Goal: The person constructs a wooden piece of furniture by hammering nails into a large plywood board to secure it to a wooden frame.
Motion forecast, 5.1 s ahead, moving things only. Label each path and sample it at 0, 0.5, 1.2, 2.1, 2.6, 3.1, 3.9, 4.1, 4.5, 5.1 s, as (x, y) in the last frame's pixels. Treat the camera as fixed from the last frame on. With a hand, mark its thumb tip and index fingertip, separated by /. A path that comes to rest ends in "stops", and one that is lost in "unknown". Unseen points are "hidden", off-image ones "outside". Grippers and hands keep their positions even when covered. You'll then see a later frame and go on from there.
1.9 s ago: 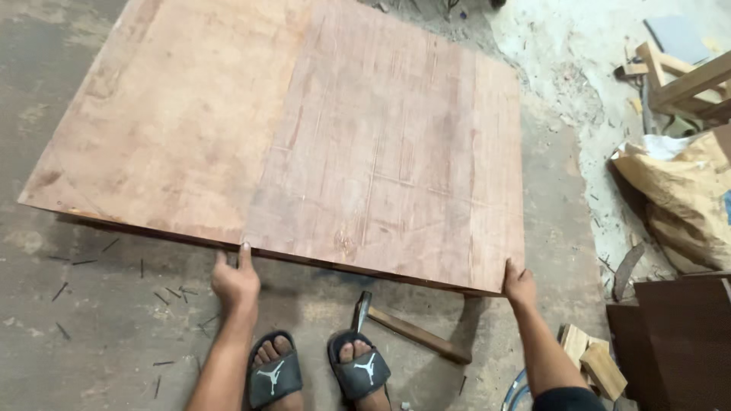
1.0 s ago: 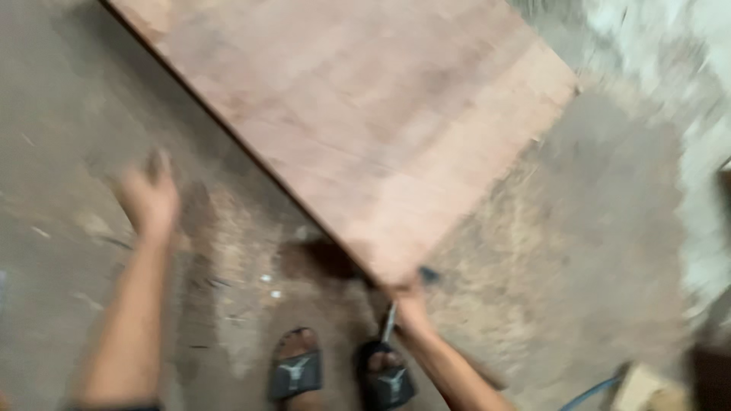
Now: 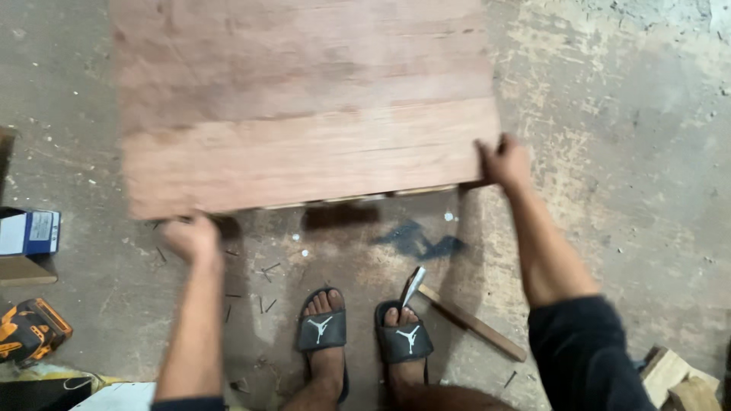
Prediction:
large plywood board on wooden frame: (306, 86) (185, 102) (230, 90) (386, 106) (366, 137) (371, 154) stops
wooden-handled hammer: (452, 312) (452, 312) (452, 312) (452, 312) (429, 292) (422, 300) (431, 279) (415, 271) (343, 258) (350, 263)
handful of dark nails: hidden hidden hidden hidden hidden (236, 333) (225, 256) (226, 257) (228, 260) (232, 262)
left hand: (192, 203)/(184, 209) (138, 229)/(145, 239) (134, 270)/(138, 276) (224, 256)/(227, 255) (240, 282)/(236, 277) (231, 318)/(235, 306) (243, 251)/(241, 249) (241, 250)/(236, 247) (241, 252)/(238, 245) (244, 252)/(243, 248)
right hand: (473, 145)/(491, 143) (375, 185)/(365, 164) (353, 23)/(343, 24) (480, 166)/(489, 179) (429, 328)/(443, 304) (412, 334)/(420, 331) (402, 331)/(409, 337) (359, 323)/(363, 312) (314, 302)/(314, 271) (315, 299)/(313, 267)

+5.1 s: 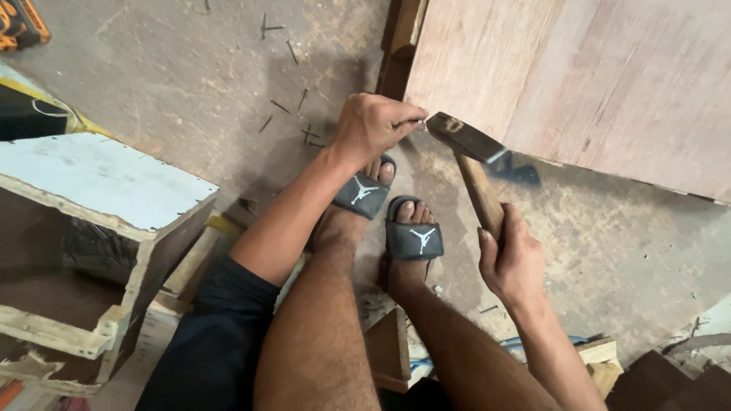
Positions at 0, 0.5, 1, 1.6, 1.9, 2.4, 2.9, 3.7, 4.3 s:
large plywood board on wooden frame: (583, 82) (583, 82) (644, 29) (627, 58) (641, 71) (653, 89) (609, 63) (642, 66) (553, 50)
wooden-handled hammer: (477, 185) (509, 187) (369, 237) (305, 164) (345, 192) (490, 275) (472, 245) (534, 270) (553, 283)
single dark nail: (420, 121) (409, 132) stops
left hand: (424, 121)/(427, 117) (420, 125)/(426, 104) (432, 100)/(413, 89) (428, 90)/(408, 86) (430, 93)/(413, 87) (421, 87)/(413, 88) (429, 91)/(421, 92) (415, 95)/(408, 98) (404, 80)/(401, 85)
right hand: (482, 228)/(505, 199) (508, 240)/(531, 213) (414, 283)/(428, 255) (331, 225)/(350, 193) (369, 241)/(394, 220) (471, 295)/(477, 286) (456, 268)/(468, 264) (538, 251)/(541, 258) outside/(715, 196)

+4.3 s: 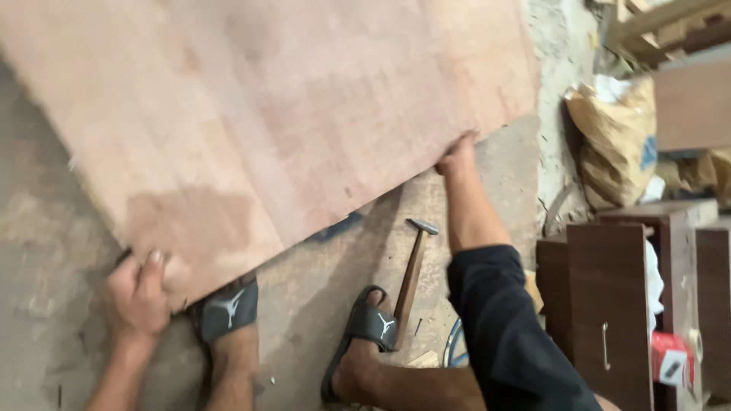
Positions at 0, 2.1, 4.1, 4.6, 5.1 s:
large plywood board on wooden frame: (280, 108) (353, 142) (347, 159) (331, 152) (314, 148)
wooden-handled hammer: (412, 272) (412, 272) (412, 272) (412, 272) (407, 240)
left hand: (161, 247)/(167, 247) (187, 250)/(192, 258) unknown
right hand: (463, 116)/(448, 128) (440, 127)/(423, 126) (326, 247)/(309, 259) (340, 233)/(323, 246) (403, 206)/(405, 217)

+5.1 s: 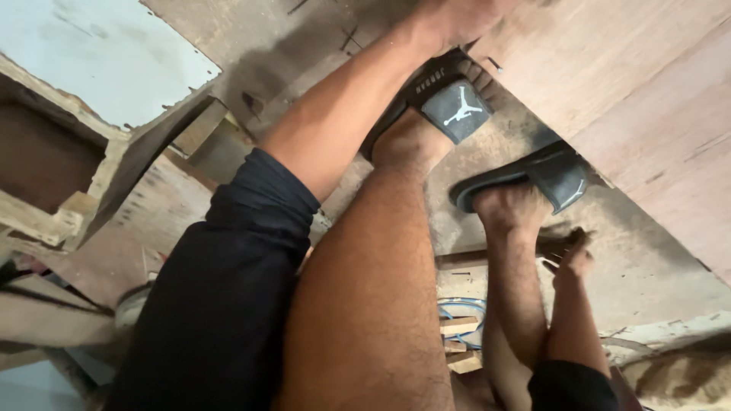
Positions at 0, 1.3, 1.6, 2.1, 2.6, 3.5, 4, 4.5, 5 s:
large plywood board on wooden frame: (634, 97) (718, 107) (690, 31) outside outside outside outside outside outside
wooden-handled hammer: (554, 244) (547, 223) (661, 317) (529, 297) (501, 288) (504, 274) (607, 264) (542, 153) (604, 165)
left hand: outside/(513, 8) outside outside outside outside outside outside outside/(542, 3) outside/(523, 3)
right hand: (593, 226)/(570, 229) (495, 202)/(531, 177) (597, 279)/(609, 282) (493, 278)/(477, 277) (478, 267)/(468, 279) (477, 275)/(478, 279) (579, 295)/(617, 257) (512, 196)/(529, 185) (538, 207)/(558, 194)

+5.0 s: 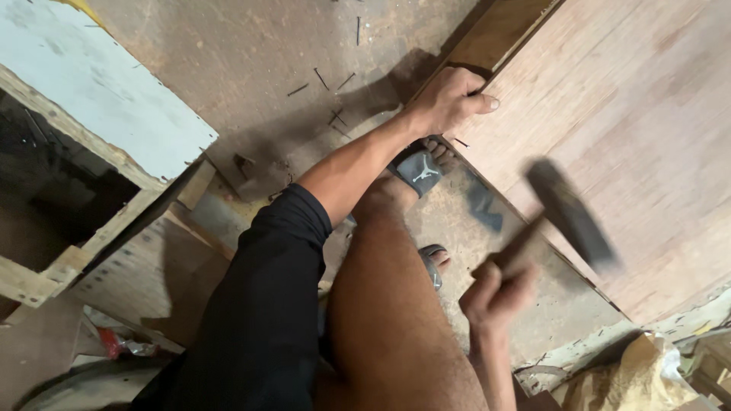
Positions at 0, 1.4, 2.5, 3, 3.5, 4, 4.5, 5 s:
large plywood board on wooden frame: (617, 143) (637, 132) outside stops
wooden-handled hammer: (537, 234) hidden (508, 201) (503, 256) (499, 261) (577, 279) (527, 240) (522, 225)
handful of dark nails: hidden hidden (317, 143) (354, 153) (465, 167) (478, 163) (489, 159) (493, 165)
left hand: (494, 103)/(464, 112) (484, 108)/(465, 119) (316, 133)/(328, 113) (356, 134)/(360, 130) (485, 182)/(485, 169) (490, 151)/(490, 152) (502, 168)/(505, 163) (499, 169)/(505, 168)
right hand: (490, 260)/(502, 248) (497, 268)/(521, 264) (502, 246)/(516, 251) (486, 284)/(478, 289) (484, 286)/(478, 282) (540, 318)/(536, 303) (512, 279)/(511, 266) (507, 271)/(530, 254)

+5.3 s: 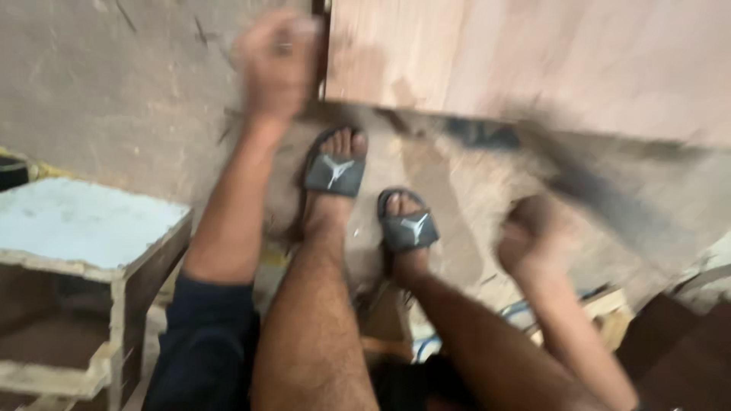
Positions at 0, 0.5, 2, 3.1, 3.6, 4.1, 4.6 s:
large plywood board on wooden frame: (531, 63) (531, 63) (531, 63) (531, 63) (535, 15) (544, 10) outside
wooden-handled hammer: (565, 188) (481, 169) (492, 159) (447, 155) (480, 153) (535, 159) (449, 202)
handful of dark nails: (283, 48) (275, 142) (334, 142) hidden (322, 66) (303, 64) hidden
left hand: (301, 41)/(300, 28) (273, 124)/(278, 111) (343, 123)/(355, 121) (384, 106)/(390, 94) (345, 72)/(315, 40) (332, 79)/(320, 61) (337, 78)/(319, 64)
right hand: (516, 215)/(517, 207) (448, 217)/(466, 199) (482, 209)/(490, 202) (453, 203)/(472, 179) (473, 205)/(483, 193) (502, 226)/(497, 222) (454, 240)/(473, 229)

